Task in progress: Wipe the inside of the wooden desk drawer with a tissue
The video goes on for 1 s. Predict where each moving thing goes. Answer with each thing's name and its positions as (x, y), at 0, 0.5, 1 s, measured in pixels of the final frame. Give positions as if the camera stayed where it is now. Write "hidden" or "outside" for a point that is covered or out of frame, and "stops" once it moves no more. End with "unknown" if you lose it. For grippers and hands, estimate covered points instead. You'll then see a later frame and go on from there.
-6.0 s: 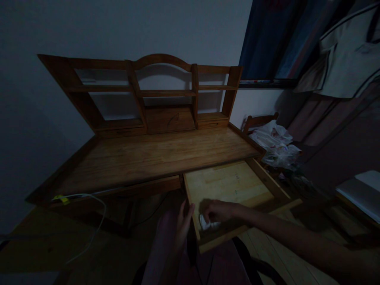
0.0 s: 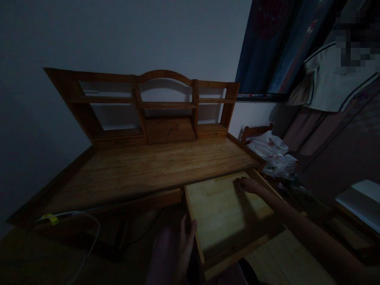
crumpled white tissue: (240, 180) (225, 187) (209, 194)

